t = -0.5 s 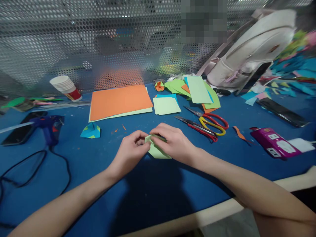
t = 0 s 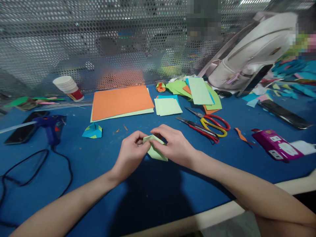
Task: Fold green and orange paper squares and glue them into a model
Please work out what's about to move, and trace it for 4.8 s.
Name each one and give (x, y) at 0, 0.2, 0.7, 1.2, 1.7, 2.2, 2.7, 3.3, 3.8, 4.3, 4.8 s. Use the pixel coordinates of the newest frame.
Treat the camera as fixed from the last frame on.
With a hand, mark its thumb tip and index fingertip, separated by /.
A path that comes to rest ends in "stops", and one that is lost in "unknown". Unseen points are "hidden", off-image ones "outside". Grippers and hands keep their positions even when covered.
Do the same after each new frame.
folded light green paper: (156, 149) (155, 147) (154, 148) (154, 148) (154, 147) (154, 148) (154, 148) (154, 148) (153, 142) (146, 138) (145, 138)
left hand: (151, 142)/(149, 143) (150, 141)/(148, 143) (150, 140)/(148, 144) (148, 140)/(145, 144) (148, 141)/(146, 144) (148, 141)/(146, 144) (150, 143)/(150, 145) (147, 141)/(151, 144) (147, 138)/(148, 142) (142, 131)/(144, 133) (141, 131)/(144, 134)
right hand: (152, 140)/(150, 136) (153, 138)/(152, 139) (153, 138)/(152, 140) (152, 138)/(150, 139) (153, 138)/(151, 140) (153, 140)/(151, 141) (153, 141)/(152, 141) (155, 141)/(152, 140) (153, 136)/(147, 130) (145, 132)/(138, 120) (144, 133)/(139, 120)

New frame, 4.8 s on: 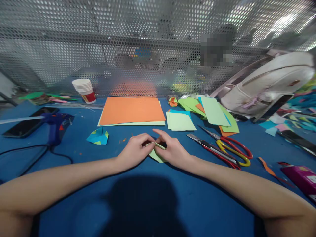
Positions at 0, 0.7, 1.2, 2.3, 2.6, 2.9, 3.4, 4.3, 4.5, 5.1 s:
folded light green paper: (157, 152) (156, 153) (157, 152) (157, 154) (156, 153) (153, 138) (152, 140) (153, 149) stops
left hand: (153, 144)/(156, 147) (154, 144)/(153, 149) (154, 148)/(155, 146) (154, 147)/(155, 150) (151, 146)/(153, 149) (147, 138)/(145, 139) (152, 145)/(153, 138) (157, 145)/(159, 144) (156, 144)/(158, 147) (155, 145)/(158, 147)
right hand: (155, 146)/(152, 131) (157, 147)/(152, 133) (157, 147)/(153, 132) (156, 149)/(151, 133) (155, 148)/(150, 133) (158, 136)/(159, 124) (156, 144)/(153, 134) (158, 142)/(157, 144) (158, 142)/(156, 145) (161, 144)/(150, 143)

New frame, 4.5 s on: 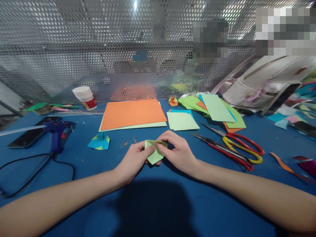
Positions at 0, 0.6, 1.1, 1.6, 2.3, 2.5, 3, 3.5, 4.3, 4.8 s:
right hand: (160, 144)/(158, 146) (163, 145)/(152, 145) (162, 146)/(150, 143) (159, 144)/(155, 139) (160, 144)/(161, 145) (159, 144)/(159, 147) (157, 145)/(154, 145) (157, 146)/(151, 144) (156, 147)/(153, 145) (160, 145)/(157, 146)

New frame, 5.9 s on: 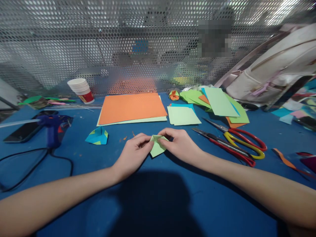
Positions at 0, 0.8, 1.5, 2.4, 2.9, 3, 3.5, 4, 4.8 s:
right hand: (160, 139)/(158, 141) (159, 141)/(158, 143) (158, 143)/(157, 145) (159, 142)/(155, 134) (158, 145)/(154, 140) (158, 146)/(153, 140) (157, 146)/(153, 139) (157, 146)/(152, 133) (159, 144)/(153, 135)

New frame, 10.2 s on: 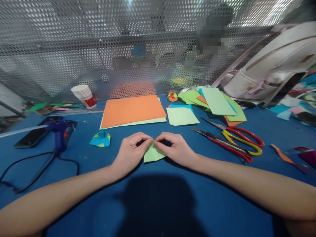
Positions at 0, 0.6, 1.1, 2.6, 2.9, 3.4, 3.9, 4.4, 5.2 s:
folded light green paper: (153, 153) (155, 150) (156, 148) (154, 152) (153, 149) (151, 146) (152, 147) (150, 144) (150, 147)
right hand: (156, 143)/(155, 146) (157, 143)/(158, 148) (157, 144)/(156, 145) (156, 142)/(158, 149) (157, 142)/(161, 150) (158, 143)/(162, 149) (156, 142)/(158, 150) (156, 141)/(161, 149) (157, 142)/(163, 150)

